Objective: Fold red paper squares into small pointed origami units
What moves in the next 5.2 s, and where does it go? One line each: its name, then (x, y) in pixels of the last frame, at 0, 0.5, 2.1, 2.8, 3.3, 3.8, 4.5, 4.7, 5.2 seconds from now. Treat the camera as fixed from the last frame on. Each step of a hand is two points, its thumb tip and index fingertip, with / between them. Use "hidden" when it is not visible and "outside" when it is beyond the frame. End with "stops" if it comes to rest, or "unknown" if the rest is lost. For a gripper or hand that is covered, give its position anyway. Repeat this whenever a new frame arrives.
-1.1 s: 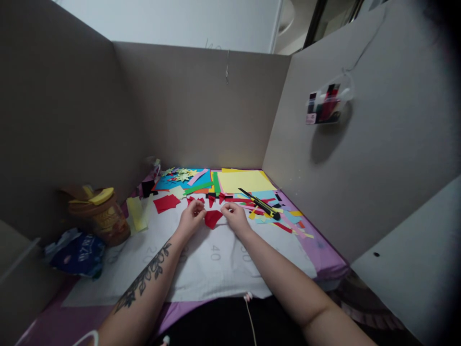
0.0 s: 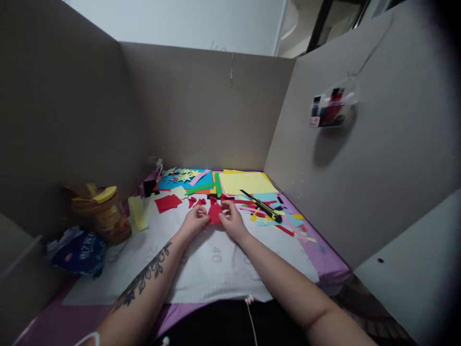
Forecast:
small red folding paper: (215, 213) (211, 218) (214, 223) stops
right hand: (221, 215)/(221, 204) (216, 221)/(213, 224) (220, 221)/(221, 224) stops

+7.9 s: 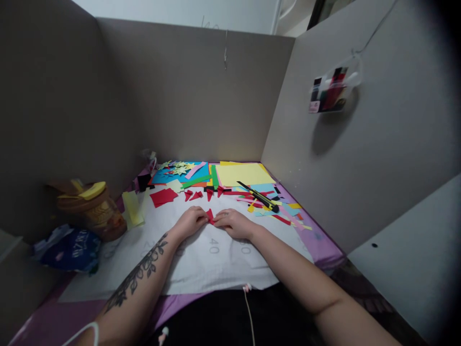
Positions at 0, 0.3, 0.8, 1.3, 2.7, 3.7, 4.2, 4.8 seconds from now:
small red folding paper: (210, 216) (211, 216) (211, 216) (211, 216) (211, 216) (210, 216) (213, 205) (210, 207)
left hand: (208, 218)/(209, 222) (208, 217)/(207, 220) (208, 217)/(207, 221) (208, 217)/(208, 220) (207, 216)/(205, 216) (206, 215)/(205, 217) (210, 210)/(208, 208) (214, 211)/(210, 204)
right hand: (221, 226)/(212, 228) (220, 226)/(213, 228) (221, 225)/(213, 226) (221, 224)/(212, 224) (222, 230)/(217, 234) (220, 226)/(216, 228) (219, 213)/(221, 216) (219, 213)/(219, 216)

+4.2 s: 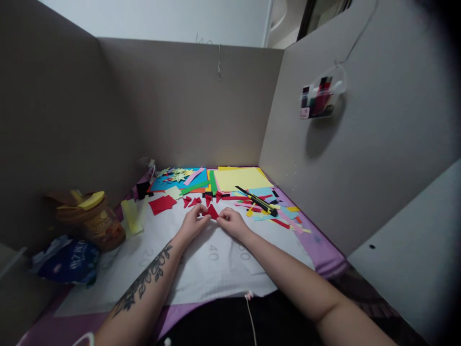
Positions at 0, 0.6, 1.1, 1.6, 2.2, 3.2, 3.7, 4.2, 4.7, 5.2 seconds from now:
left hand: (209, 216)/(207, 214) (213, 217)/(208, 210) (213, 219)/(209, 213) (210, 216)/(206, 211) (214, 219)/(210, 214) (215, 219)/(213, 225) (215, 222)/(212, 218) (213, 217)/(208, 207) (207, 211)/(200, 203) (215, 218)/(212, 213)

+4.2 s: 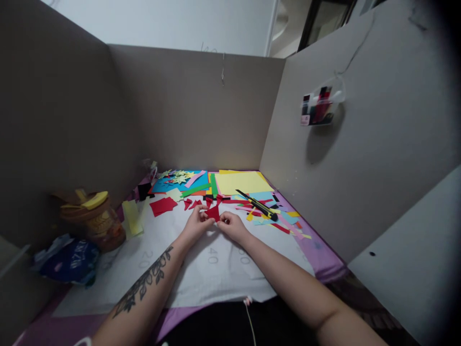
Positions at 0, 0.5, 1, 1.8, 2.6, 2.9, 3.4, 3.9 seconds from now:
small red folding paper: (213, 213) (213, 214) (210, 215) (212, 225) (212, 218) (212, 218) (207, 216) (200, 216)
left hand: (214, 219)/(208, 210) (208, 213)/(201, 205) (216, 221)/(213, 215) (211, 222)/(212, 228) (212, 219)/(213, 220) (213, 220)/(213, 221) (216, 220)/(213, 217) (208, 221)/(204, 220)
right hand: (219, 223)/(222, 225) (218, 223)/(222, 225) (218, 223)/(221, 226) (218, 226)/(217, 223) (220, 221)/(220, 222) (219, 221)/(222, 222) (217, 218)/(221, 215) (216, 216)/(219, 211)

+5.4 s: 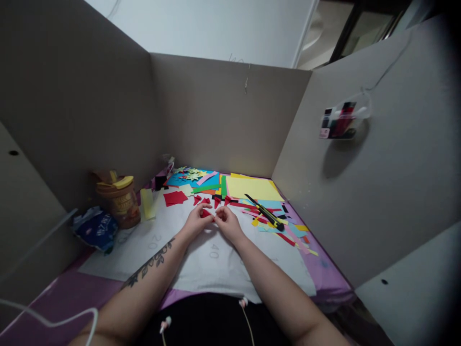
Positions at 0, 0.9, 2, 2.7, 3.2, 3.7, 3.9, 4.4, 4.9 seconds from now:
small red folding paper: (207, 214) (220, 212) (220, 216) (219, 210) (221, 212) (225, 209) (223, 209) stops
left hand: (214, 216)/(212, 208) (215, 216)/(214, 218) (216, 218)/(213, 218) (217, 216)/(213, 218) (217, 215)/(209, 215) (211, 213)/(210, 212) (215, 218)/(217, 215) stops
right hand: (216, 217)/(217, 214) (214, 218)/(216, 215) (220, 217)/(217, 214) (221, 213)/(222, 210) (218, 216)/(221, 208) (224, 212)/(228, 206) (221, 213)/(225, 207) stops

